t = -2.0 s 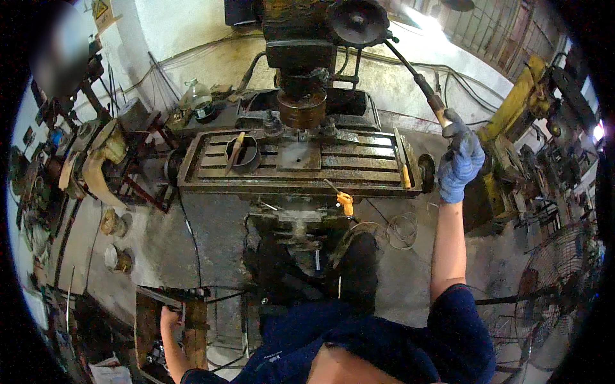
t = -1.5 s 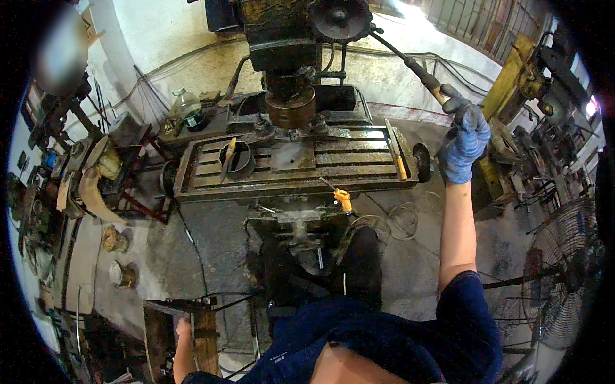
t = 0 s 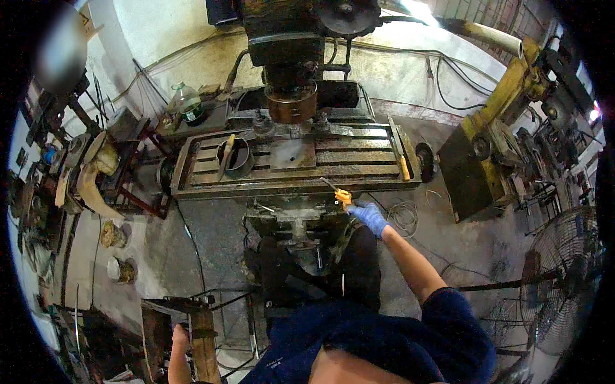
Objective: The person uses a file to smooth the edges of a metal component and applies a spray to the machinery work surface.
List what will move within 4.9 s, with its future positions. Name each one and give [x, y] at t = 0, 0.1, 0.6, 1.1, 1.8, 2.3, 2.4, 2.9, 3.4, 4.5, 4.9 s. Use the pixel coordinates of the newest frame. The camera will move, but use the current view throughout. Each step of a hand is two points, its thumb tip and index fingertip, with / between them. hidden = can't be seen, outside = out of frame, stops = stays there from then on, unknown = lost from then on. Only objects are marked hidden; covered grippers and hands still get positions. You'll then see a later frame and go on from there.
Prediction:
yellow air blow gun: [342, 197] [344, 198] [386, 181] [322, 153] [341, 255] [335, 248] [336, 241] [341, 183] [346, 195] stops
long machine feed lever: [459, 27] [459, 27] [459, 27] [459, 27] [459, 27] [459, 27] [459, 27] [459, 27] [459, 27] [448, 38] [436, 62]
small metal block: hidden hidden hidden [164, 327] [258, 231] [269, 233] [274, 233] [265, 212] [292, 144] [293, 131] [291, 133]
left hand: [187, 329]/[184, 328] [188, 327]/[185, 328] [185, 332]/[181, 327] [161, 328]/[162, 332] [242, 225]/[247, 220] [249, 224]/[250, 223] [254, 225]/[254, 224] [267, 212]/[261, 215] [292, 152]/[289, 146] [295, 138]/[284, 134] [295, 137]/[284, 136]
right hand: [349, 208]/[352, 204] [341, 207]/[343, 204] [362, 194]/[372, 182] [319, 169]/[330, 167] [318, 267]/[331, 253] [324, 261]/[331, 244] [326, 252]/[332, 237] [336, 196]/[342, 188] [364, 217]/[372, 212] [506, 66]/[509, 54] [503, 109]/[482, 95]

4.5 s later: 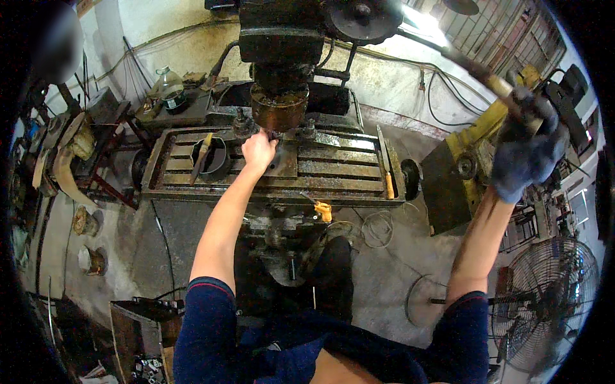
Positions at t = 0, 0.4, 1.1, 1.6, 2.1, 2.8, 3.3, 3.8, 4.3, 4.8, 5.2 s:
long machine feed lever: [469, 65] [452, 88] [442, 99] [440, 104] [431, 108] [434, 105] [450, 102] [466, 81] [495, 83] stops
left hand: [272, 143]/[261, 137] [273, 142]/[261, 139] [263, 155]/[254, 149] [195, 202]/[188, 195] [130, 247]/[126, 241] [123, 321]/[119, 322] [156, 336]/[156, 332] [154, 337]/[156, 337] [161, 340]/[158, 332] [153, 327]/[152, 326] [129, 325]/[130, 327]
right hand: [524, 108]/[529, 96] [513, 153]/[492, 132] [500, 171]/[477, 157] [491, 176]/[468, 162] [477, 175]/[450, 169] [477, 175]/[458, 162] [495, 162]/[476, 141] [508, 127]/[515, 109] [447, 197]/[451, 179] [321, 218]/[322, 213] [314, 216]/[319, 208]

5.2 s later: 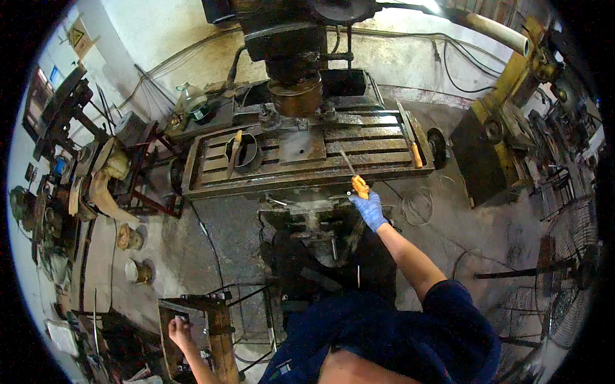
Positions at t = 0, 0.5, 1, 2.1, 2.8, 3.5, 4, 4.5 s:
yellow air blow gun: [359, 185] [339, 164] [327, 159] [357, 186] stops
long machine feed lever: [461, 17] [461, 17] [461, 17] [461, 17] [461, 17] [446, 20] [438, 46] [441, 53]
small metal block: [183, 321] [182, 278] [226, 242] [281, 195] [300, 128] [296, 124] [297, 125] [301, 125]
left hand: [177, 319]/[178, 321] [173, 272]/[175, 272] [222, 232]/[226, 233] [284, 200]/[278, 194] [303, 134]/[299, 129] [300, 130]/[289, 128] [301, 130]/[290, 128] [235, 160]/[228, 143]
right hand: [350, 195]/[354, 187] [343, 180]/[362, 174] [331, 178]/[350, 174] [355, 196]/[366, 192] [414, 216]/[419, 212] [535, 52]/[510, 28] [510, 96]/[485, 83] [506, 109]/[484, 94]

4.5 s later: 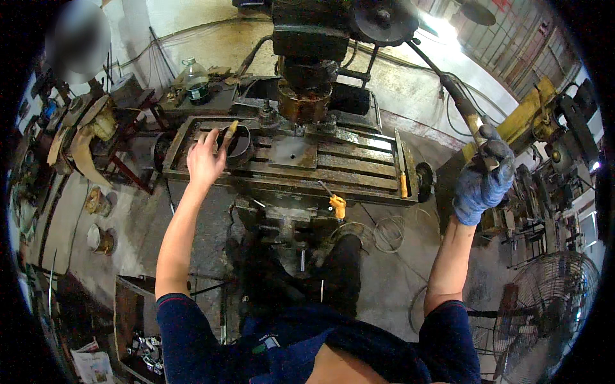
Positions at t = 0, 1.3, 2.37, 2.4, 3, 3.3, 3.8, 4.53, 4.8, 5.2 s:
yellow air blow gun: [337, 204] [337, 204] [337, 204] [337, 204] [337, 204] [337, 204] [337, 204] [356, 206] [268, 248] [313, 181]
long machine feed lever: [458, 96] [444, 100] [442, 108] [452, 115] [487, 103] [500, 99] [487, 52] stops
wooden-handled brush: [227, 139] [277, 137] [225, 139] stops
small metal block: hidden hidden hidden hidden [152, 312] [145, 312] [133, 311] [198, 229] [214, 237] [198, 234]
left hand: [224, 150]/[220, 131] [270, 142]/[270, 135] [154, 198]/[146, 185] [144, 209]/[138, 197] [160, 316]/[153, 316] [162, 314]/[154, 313] [128, 303]/[129, 303] [191, 227]/[192, 225] [218, 239]/[213, 227] [195, 233]/[198, 224]
right hand: [505, 162]/[488, 143] [489, 170]/[470, 159] [485, 165]/[464, 151] [489, 166]/[472, 151] [507, 130]/[507, 124] [526, 122]/[523, 107] [380, 204]/[381, 202] [339, 225]/[347, 218] [279, 263]/[299, 256] [308, 205]/[329, 201]

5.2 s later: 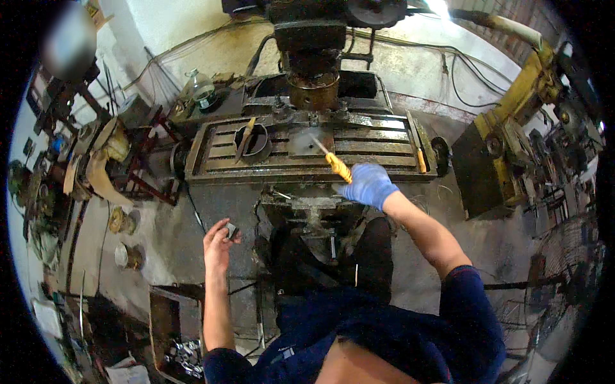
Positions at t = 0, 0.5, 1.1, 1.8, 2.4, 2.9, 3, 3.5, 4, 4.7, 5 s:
yellow air blow gun: [337, 166] [329, 171] [363, 167] [357, 186] stops
long machine feed lever: [478, 18] [478, 18] [478, 18] [478, 18] [478, 18] [477, 13] [471, 27] [461, 53] [460, 55] [455, 64] [457, 65]
small metal block: [230, 230] [249, 229] [302, 134] [299, 131] [314, 122] [310, 119] [308, 121] [313, 119] stops
left hand: [227, 229]/[229, 220] [243, 225]/[244, 224] [306, 139]/[297, 137] [296, 136]/[294, 128] [316, 127]/[312, 123] [318, 124]/[307, 124] [315, 125]/[305, 126] [315, 124]/[304, 126] [312, 125]/[300, 123] [266, 140]/[269, 128] [238, 163]/[237, 139]
right hand: [335, 189]/[355, 184] [334, 189]/[350, 186] [358, 179]/[361, 171] [367, 201]/[376, 202] [416, 208]/[418, 204] [544, 48]/[538, 28] [549, 68]/[538, 48] [528, 104]/[508, 85] [522, 106]/[501, 92] [513, 123]/[494, 110] [515, 116]/[495, 106]

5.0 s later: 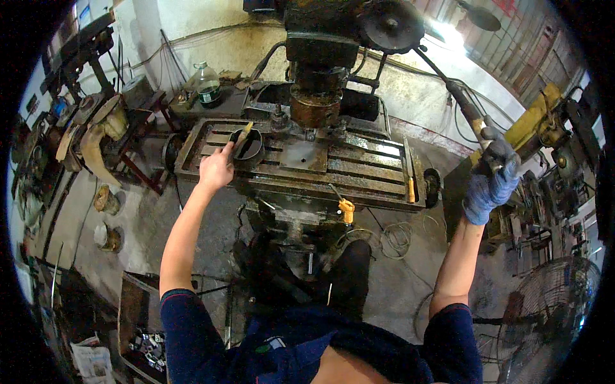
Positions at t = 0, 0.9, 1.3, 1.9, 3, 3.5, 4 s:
long machine feed lever: [462, 101] [468, 106] [462, 105] [455, 113] [473, 111] [495, 98] hidden
wooden-handled brush: [239, 140] [273, 140] [294, 138] [301, 145] [299, 144] [304, 140] [298, 138]
left hand: [228, 166]/[231, 142] [260, 146]/[261, 143] [289, 141]/[287, 136] [288, 153]/[287, 149] [284, 154]/[283, 148] [292, 150]/[291, 145] [285, 147]/[285, 141]
right hand: [512, 159]/[493, 146] [514, 160]/[494, 148] [507, 167]/[485, 158] [494, 177]/[470, 170] [496, 163]/[479, 151] [531, 119]/[514, 110] [556, 52]/[542, 33]

